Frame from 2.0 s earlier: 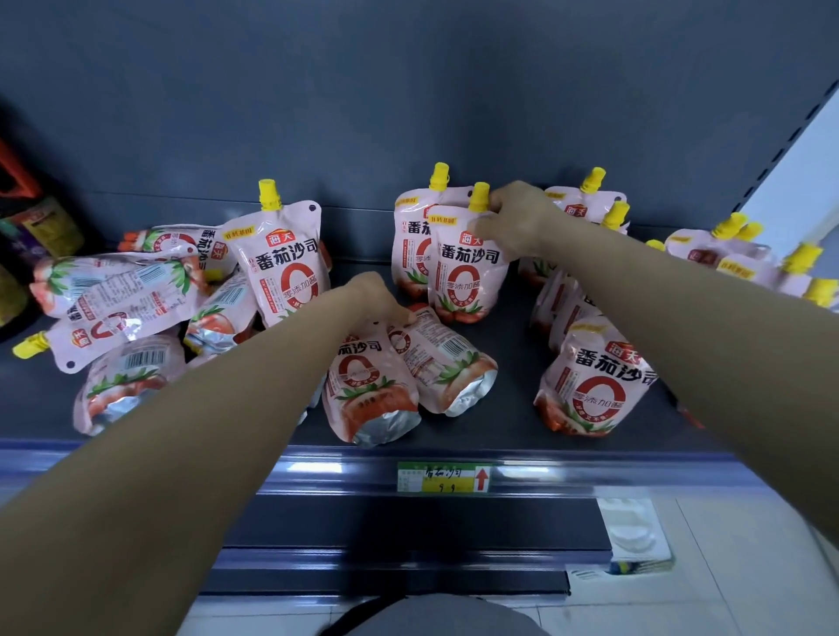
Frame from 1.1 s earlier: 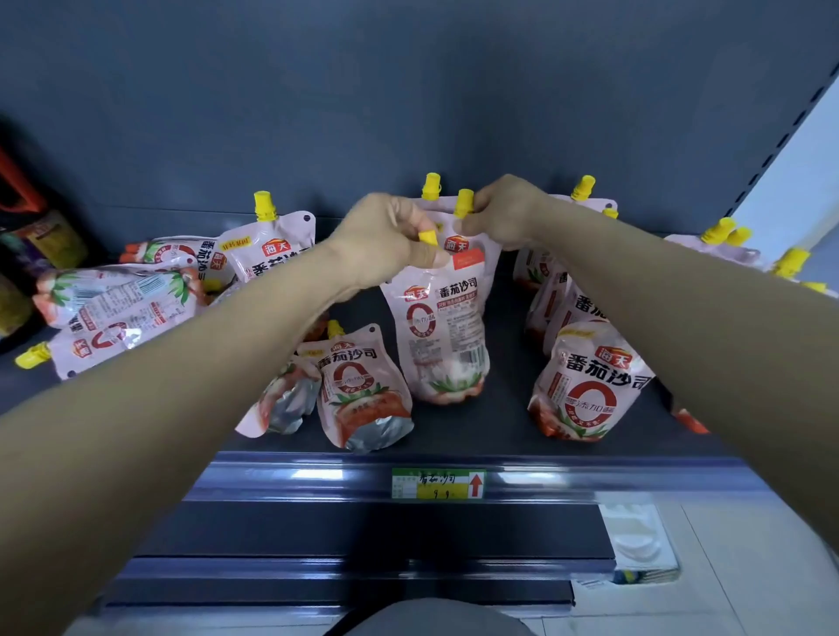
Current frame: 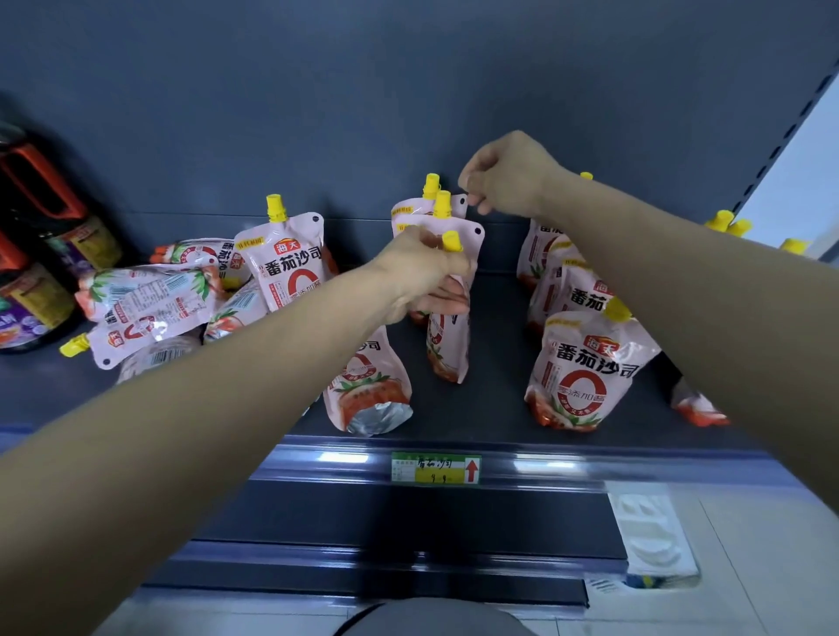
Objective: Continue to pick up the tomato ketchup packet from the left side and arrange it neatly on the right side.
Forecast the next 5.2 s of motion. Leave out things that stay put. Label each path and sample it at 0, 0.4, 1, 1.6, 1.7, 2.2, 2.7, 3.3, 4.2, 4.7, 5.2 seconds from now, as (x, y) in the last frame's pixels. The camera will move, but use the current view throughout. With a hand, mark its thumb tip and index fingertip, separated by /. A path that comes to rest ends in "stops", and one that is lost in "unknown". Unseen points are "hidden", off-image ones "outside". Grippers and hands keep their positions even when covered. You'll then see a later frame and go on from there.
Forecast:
pink ketchup pouch with yellow cap: (367, 384) (367, 384) (367, 384) (367, 384) (361, 379) (365, 368) (344, 324) (415, 349) (440, 355) (441, 370) (441, 370)
pink ketchup pouch with yellow cap: (288, 262) (288, 262) (288, 262) (288, 262) (288, 262) (288, 262) (288, 262) (304, 276) (312, 274) (338, 262) (332, 263)
left hand: (472, 268)/(464, 261) (380, 286)/(374, 284) (352, 354)/(323, 355) (262, 279)/(237, 266) (262, 307)/(245, 304) (246, 314)/(226, 292) (270, 261)/(248, 231) (291, 248)/(292, 239) (287, 241)/(292, 238) (309, 221)/(319, 219) (299, 243)/(303, 232)
right hand: (484, 174)/(472, 190) (453, 152)/(432, 168) (360, 209)/(352, 218) (346, 343)/(362, 324) (338, 348)/(356, 325) (357, 320)/(372, 319) (360, 253)/(354, 261) (405, 299)/(432, 271) (418, 316)/(419, 282) (357, 232)/(363, 235) (307, 235)/(321, 243)

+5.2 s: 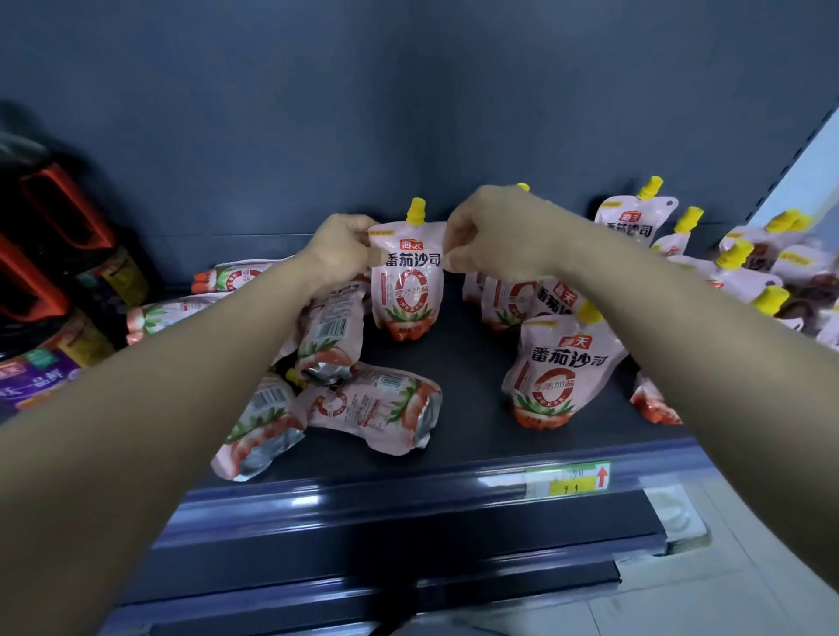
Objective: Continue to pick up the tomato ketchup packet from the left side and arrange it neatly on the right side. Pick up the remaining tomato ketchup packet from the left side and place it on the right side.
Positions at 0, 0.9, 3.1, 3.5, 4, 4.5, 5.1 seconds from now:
pink ketchup pouch with yellow cap: (408, 279) (389, 276) stops
pink ketchup pouch with yellow cap: (332, 330) (328, 336) (417, 316) (419, 330) (360, 365) stops
pink ketchup pouch with yellow cap: hidden (233, 351) (287, 332) (290, 333) (282, 328) (181, 329) (90, 392)
pink ketchup pouch with yellow cap: (371, 405) (371, 405) (371, 405) (371, 405) (371, 405) (370, 404) (354, 408)
left hand: (385, 261)/(391, 250) (190, 320)/(195, 307) (268, 296)/(262, 295) (275, 298)/(276, 295) (263, 284)/(246, 307) (140, 275)/(137, 302) (57, 334)/(19, 367)
right hand: (447, 256)/(451, 263) (344, 317)/(364, 312) (455, 267)/(459, 255) (454, 258)/(474, 262) (417, 222)/(407, 206) (327, 395)/(342, 361) (329, 351)/(334, 356)

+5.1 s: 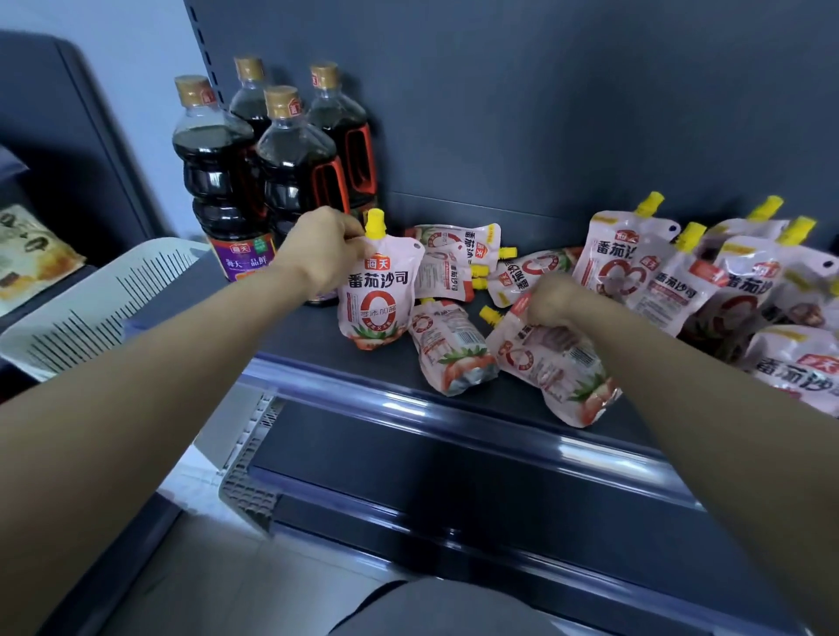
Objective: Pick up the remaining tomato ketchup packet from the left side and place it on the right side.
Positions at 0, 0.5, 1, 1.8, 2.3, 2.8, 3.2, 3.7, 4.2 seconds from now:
pink ketchup pouch with yellow cap: (378, 291) (380, 301) (407, 369) (407, 369) (407, 369) (426, 360) (352, 313) (359, 301) (421, 309)
pink ketchup pouch with yellow cap: (553, 365) (587, 348) (648, 384) (665, 384) (636, 398) stops
pink ketchup pouch with yellow cap: (450, 346) (450, 346) (450, 346) (450, 346) (450, 346) (450, 346) (446, 350) (460, 348) (500, 301)
left hand: (368, 244)/(358, 258) (387, 269)/(381, 236) (468, 255)/(468, 201) (443, 340)/(458, 319) (447, 345)/(459, 325) (402, 378)/(431, 342) (346, 295)/(345, 313) (353, 264)/(355, 275) (413, 274)/(434, 261)
right hand: (528, 314)/(540, 317) (589, 265)/(576, 263) (696, 308)/(693, 299) (711, 321)/(708, 298) (536, 288)/(514, 273) (462, 321)/(464, 321) (426, 329)/(446, 316) (449, 327)/(455, 316) (531, 288)/(532, 269)

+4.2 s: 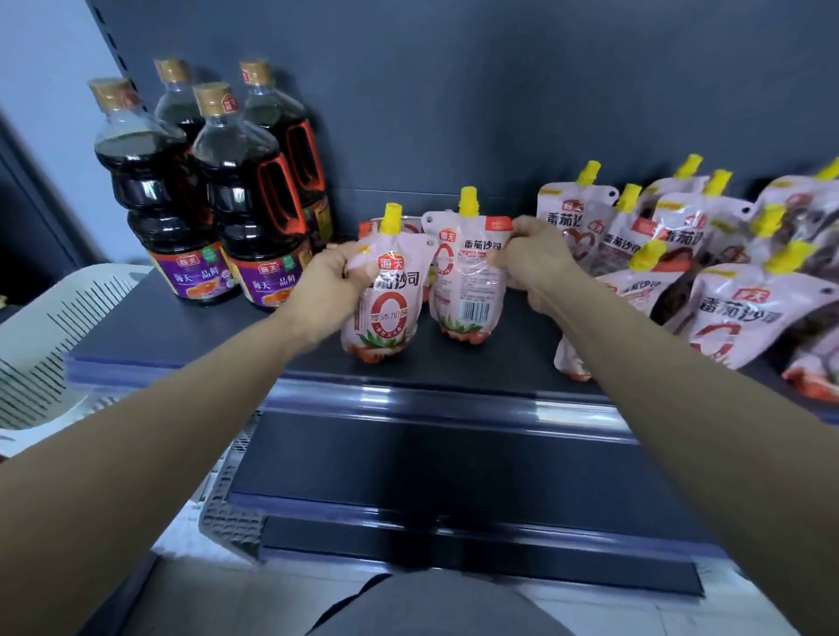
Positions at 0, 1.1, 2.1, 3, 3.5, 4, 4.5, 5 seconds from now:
pink ketchup pouch with yellow cap: (389, 295) (431, 316) (363, 309) (374, 327) stops
pink ketchup pouch with yellow cap: (465, 275) (482, 274) (452, 271) (437, 209) (456, 206) (463, 219) (474, 215) (476, 222)
left hand: (376, 262)/(396, 247) (417, 289)/(432, 286) (340, 296)/(344, 294) (405, 249)/(399, 252) (422, 260)/(412, 257) (425, 269)/(425, 268) (441, 261)/(433, 266) (437, 272)/(432, 275)
right hand: (492, 263)/(491, 244) (491, 236)/(485, 229) (476, 226)/(480, 234) (480, 163)/(472, 166) (488, 125)/(493, 155) (497, 186)/(482, 171) (494, 167)/(490, 152) (499, 170)/(495, 154)

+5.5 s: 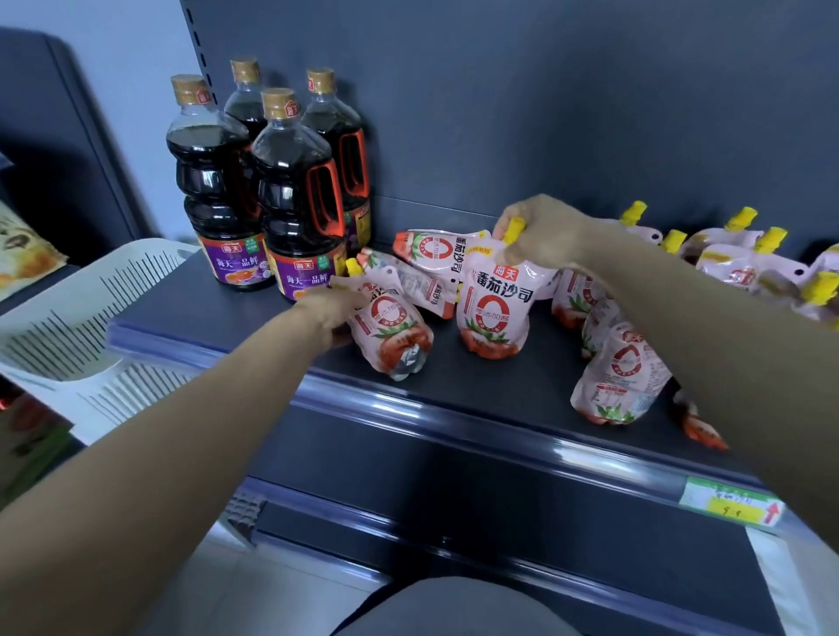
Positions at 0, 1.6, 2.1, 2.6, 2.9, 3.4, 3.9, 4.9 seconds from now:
pink ketchup pouch with yellow cap: (385, 321) (447, 195) (454, 194) (450, 215) (458, 210) (444, 203) (440, 203) (464, 307)
left hand: (368, 301)/(361, 303) (427, 259)/(423, 258) (428, 250)/(428, 256) (421, 275)/(424, 281) (424, 261)/(424, 271) (403, 256)/(403, 254) (399, 264)/(398, 258) (452, 280)/(461, 270)
right hand: (498, 264)/(493, 248) (488, 124)/(489, 134) (516, 115)/(514, 128) (506, 128)/(511, 148) (508, 127)/(515, 147) (500, 126)/(510, 144) (499, 122)/(508, 141) (509, 144)/(532, 163)

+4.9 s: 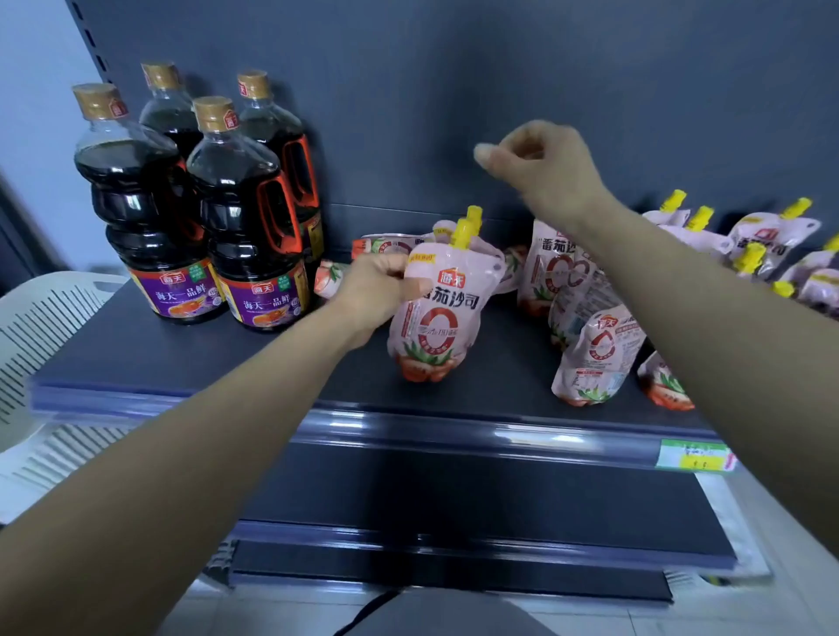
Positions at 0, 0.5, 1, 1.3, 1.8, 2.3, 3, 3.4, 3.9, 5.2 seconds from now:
pink ketchup pouch with yellow cap: (442, 312) (438, 327) stops
pink ketchup pouch with yellow cap: (480, 249) (475, 256) (485, 272) stops
pink ketchup pouch with yellow cap: (387, 245) (387, 245) (387, 245) (387, 245) (387, 245) (454, 182) (444, 197) (438, 201) (440, 146) (497, 129)
pink ketchup pouch with yellow cap: (511, 269) (511, 269) (511, 269) (511, 269) (511, 269) (511, 269) (495, 264) (497, 260) (492, 231) (518, 221)
left hand: (427, 287)/(434, 275) (430, 308)/(441, 290) (430, 317)/(448, 293) (403, 262)/(433, 243) (412, 223)/(417, 216) (407, 239)/(403, 227) (410, 261)/(410, 230) (402, 266)/(413, 241) (400, 220)/(396, 195) (439, 201)/(444, 195)
right hand: (474, 147)/(494, 164) (475, 247)/(483, 260) (499, 262)/(479, 259) (475, 186)/(472, 195) (496, 192)/(504, 189) (482, 246)/(474, 236) (478, 288)/(461, 271) (477, 274)/(460, 266) (478, 234)/(487, 222) (539, 188)/(529, 192)

